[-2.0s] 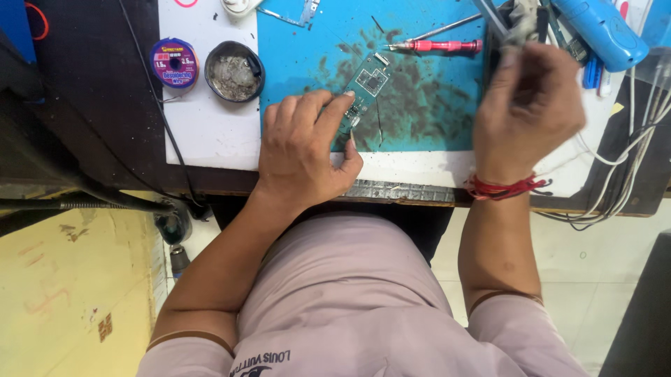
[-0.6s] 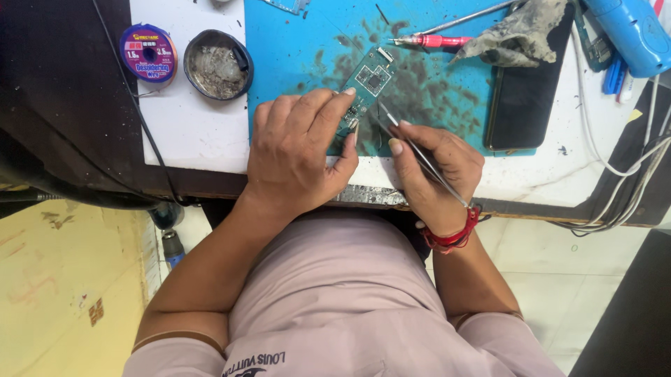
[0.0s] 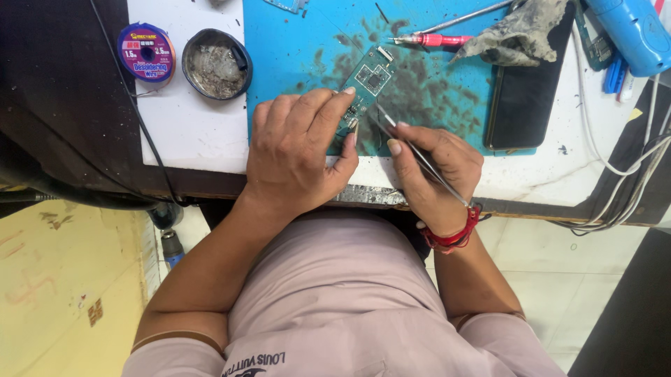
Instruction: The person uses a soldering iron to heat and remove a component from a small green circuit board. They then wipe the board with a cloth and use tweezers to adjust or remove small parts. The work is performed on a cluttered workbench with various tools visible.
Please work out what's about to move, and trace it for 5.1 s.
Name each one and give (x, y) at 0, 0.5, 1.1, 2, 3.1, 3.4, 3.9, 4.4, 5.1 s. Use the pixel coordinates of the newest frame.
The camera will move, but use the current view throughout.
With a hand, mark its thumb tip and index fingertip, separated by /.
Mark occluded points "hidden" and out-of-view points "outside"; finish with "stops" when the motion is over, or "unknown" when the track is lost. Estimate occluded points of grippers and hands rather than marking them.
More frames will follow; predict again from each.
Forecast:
right hand: (395, 141)/(401, 126) (393, 143)/(399, 128) (392, 145)/(398, 128) (388, 143)/(396, 125) (388, 148)/(394, 133) stops

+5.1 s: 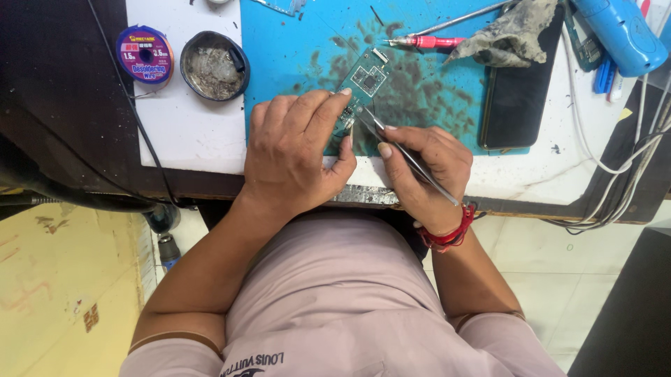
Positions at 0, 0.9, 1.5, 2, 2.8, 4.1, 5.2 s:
metal tweezers: (410, 157) (406, 158) (408, 159) (421, 166) (438, 169) (411, 155) (406, 158)
left hand: (347, 140)/(345, 92) (346, 141)/(344, 91) (346, 142)/(344, 92) (355, 147)/(357, 136) (363, 167)/(353, 159) (348, 130)/(342, 90) (348, 130)/(343, 91)
right hand: (386, 147)/(390, 133) (383, 149)/(389, 135) (384, 148)/(389, 135) (396, 156)/(401, 142) (412, 170)/(415, 161) (389, 139)/(396, 130) (385, 143)/(393, 133)

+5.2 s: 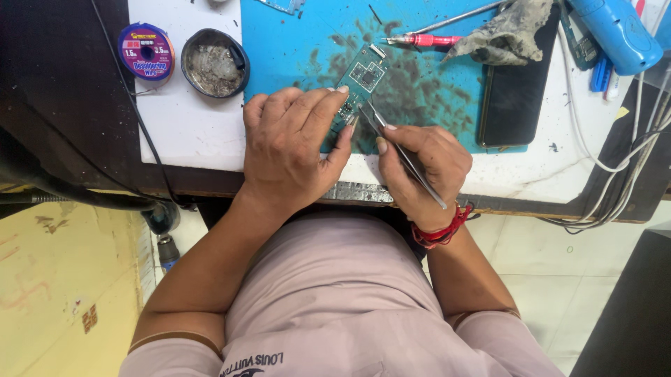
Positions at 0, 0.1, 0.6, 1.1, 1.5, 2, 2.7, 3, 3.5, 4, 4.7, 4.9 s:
metal tweezers: (405, 156) (404, 155) (405, 157) (403, 155) (405, 157) (404, 155) (405, 158) (406, 158) (421, 163) (455, 150) (419, 135) (405, 131)
left hand: (347, 128)/(342, 90) (347, 128)/(342, 90) (348, 128)/(343, 90) (347, 129)/(342, 91) (347, 128)/(342, 90) (348, 129)/(343, 91) (347, 128)/(342, 90) (347, 129)/(342, 91) (362, 155)/(359, 145) (366, 160)/(343, 153) (364, 158)/(352, 148) (362, 159)/(349, 151)
right hand: (384, 141)/(392, 131) (382, 140)/(391, 132) (383, 141)/(392, 133) (382, 141)/(391, 133) (382, 141)/(391, 131) (383, 140)/(391, 130) (386, 142)/(392, 134) (385, 141)/(391, 133) (395, 155)/(408, 147) (435, 147)/(450, 142) (429, 157)/(458, 113) (406, 141)/(452, 117)

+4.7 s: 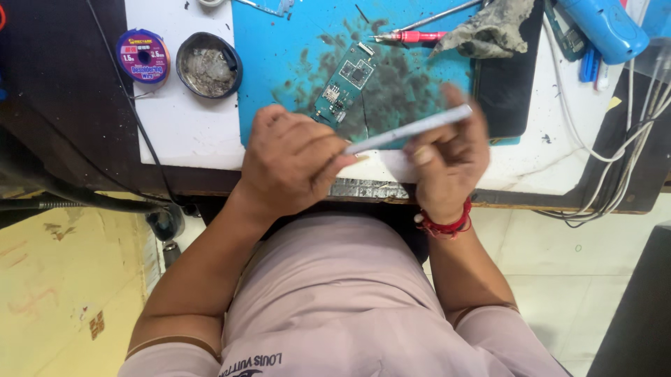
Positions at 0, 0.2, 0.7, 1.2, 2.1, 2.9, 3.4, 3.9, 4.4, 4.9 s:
metal tweezers: (407, 131) (393, 127) (448, 106) (419, 84) (420, 82) (420, 87) (427, 86) (419, 89) (425, 88) (419, 88)
left hand: (354, 155)/(342, 145) (353, 156)/(339, 148) (340, 128)/(326, 67) (338, 127)/(336, 67) (339, 129)/(337, 71) stops
right hand: (417, 152)/(445, 108) (395, 137)/(437, 111) (402, 104)/(404, 91) (375, 91)/(392, 83) (373, 90)/(389, 84) (373, 94)/(389, 88) (376, 91)/(392, 87) (373, 92)/(389, 88) stops

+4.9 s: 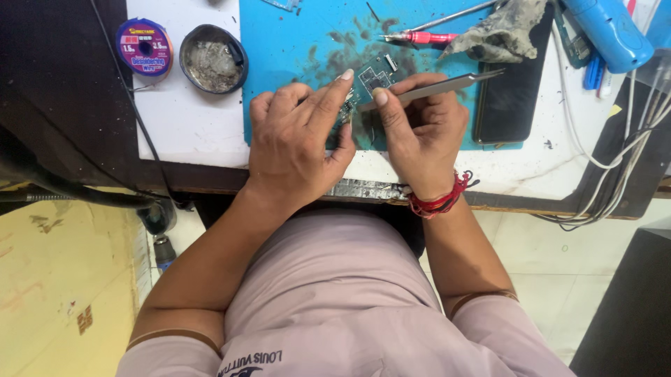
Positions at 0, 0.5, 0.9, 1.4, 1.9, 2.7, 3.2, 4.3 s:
metal tweezers: (431, 89) (437, 88) (439, 88) (440, 87) (435, 91) (432, 92) (436, 87) (445, 89)

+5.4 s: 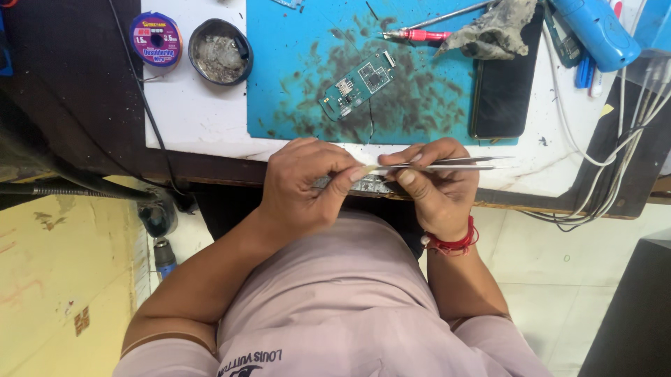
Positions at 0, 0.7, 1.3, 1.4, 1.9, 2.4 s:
metal tweezers: (440, 164) (404, 136) (396, 145) stops
left hand: (359, 169)/(354, 170) (344, 123)/(332, 76) (341, 121)/(340, 87) stops
right hand: (407, 169)/(424, 158) (375, 120)/(383, 110) (369, 126)/(375, 120) stops

